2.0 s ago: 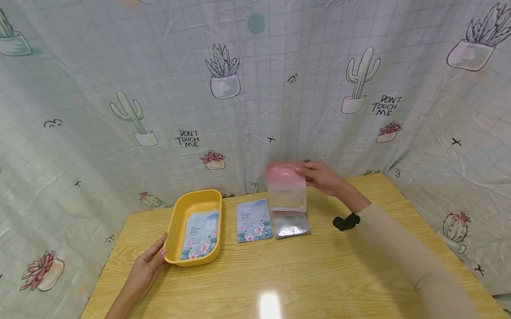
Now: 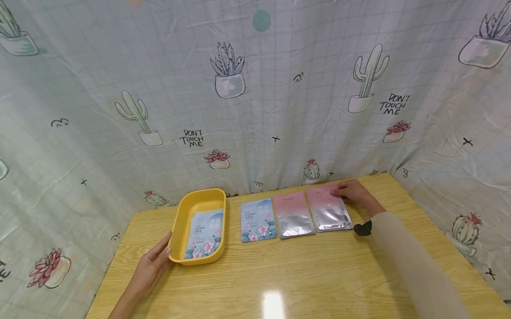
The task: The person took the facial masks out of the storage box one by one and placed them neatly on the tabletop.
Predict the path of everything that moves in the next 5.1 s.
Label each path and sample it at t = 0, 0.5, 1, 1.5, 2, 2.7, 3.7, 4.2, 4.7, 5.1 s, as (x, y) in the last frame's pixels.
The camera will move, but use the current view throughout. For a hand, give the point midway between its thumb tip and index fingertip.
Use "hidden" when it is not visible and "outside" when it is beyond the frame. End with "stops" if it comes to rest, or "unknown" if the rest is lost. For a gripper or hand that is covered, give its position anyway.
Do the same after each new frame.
right hand: (332, 194) (332, 191) (333, 191) (334, 192) (335, 192) (336, 194) (304, 187) (272, 189) (254, 190) (243, 190)

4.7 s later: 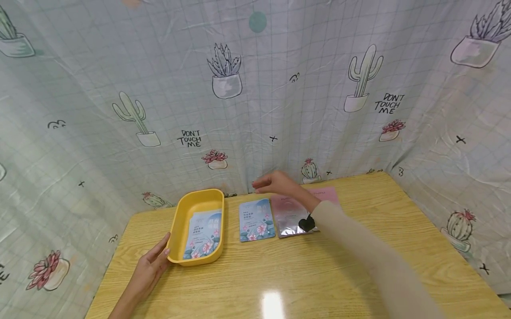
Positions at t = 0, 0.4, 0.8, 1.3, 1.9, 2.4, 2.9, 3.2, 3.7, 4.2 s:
blue floral facial mask packet: (204, 235) (204, 235) (204, 235) (204, 235) (204, 235) (204, 235) (201, 237) (201, 237) (199, 236) (193, 235)
right hand: (252, 189) (241, 190) (228, 190) (211, 196) (198, 207) (200, 218) (197, 221) (195, 220) stops

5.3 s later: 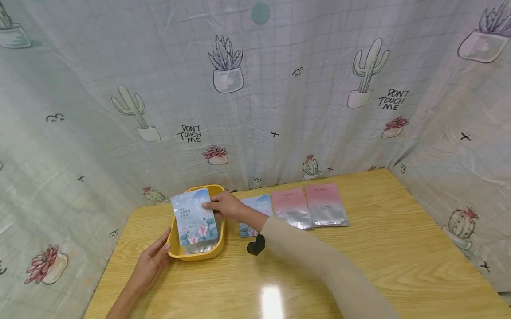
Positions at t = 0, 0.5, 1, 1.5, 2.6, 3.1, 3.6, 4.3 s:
blue floral facial mask packet: (195, 217) (200, 204) (211, 201) (230, 200) (257, 217) (260, 245) (260, 258) (262, 262)
right hand: (208, 207) (215, 197) (229, 194) (246, 193) (269, 210) (271, 237) (275, 252) (273, 254)

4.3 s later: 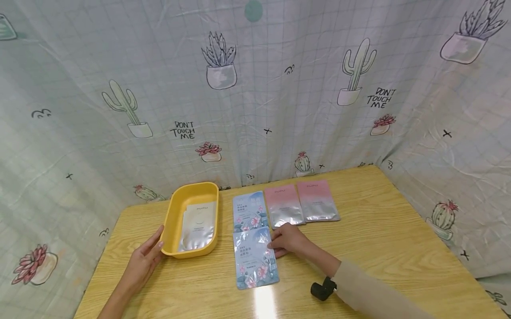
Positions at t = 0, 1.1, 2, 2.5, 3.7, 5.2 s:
right hand: (267, 249) (269, 248) (261, 216) (232, 207) (197, 201) (188, 207)

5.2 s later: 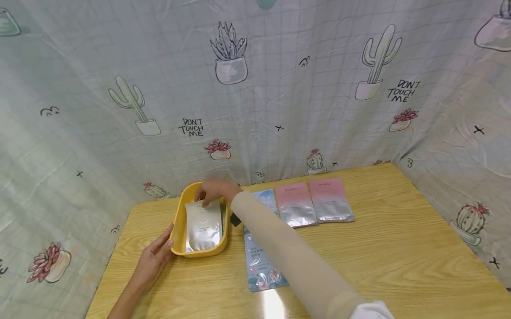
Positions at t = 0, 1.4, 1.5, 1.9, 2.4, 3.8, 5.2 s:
cream and silver facial mask packet: (204, 225) (192, 216) (192, 215) (196, 203) (208, 198) (252, 201) (299, 214)
right hand: (197, 206) (194, 212) (194, 209) (200, 198) (213, 193) (257, 194) (304, 211)

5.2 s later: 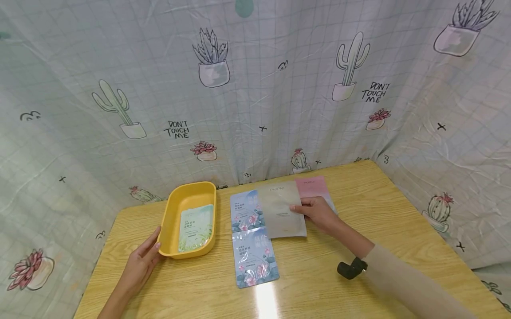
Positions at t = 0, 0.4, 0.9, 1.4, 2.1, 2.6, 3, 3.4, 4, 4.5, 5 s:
cream and silver facial mask packet: (282, 210) (289, 218) (298, 238) (295, 247) (297, 247) (297, 247) (297, 248) (296, 247) (297, 252) stops
right hand: (288, 207) (295, 215) (304, 235) (307, 242) (310, 240) (310, 239) (310, 238) (311, 240) (295, 221) (262, 214) (233, 207)

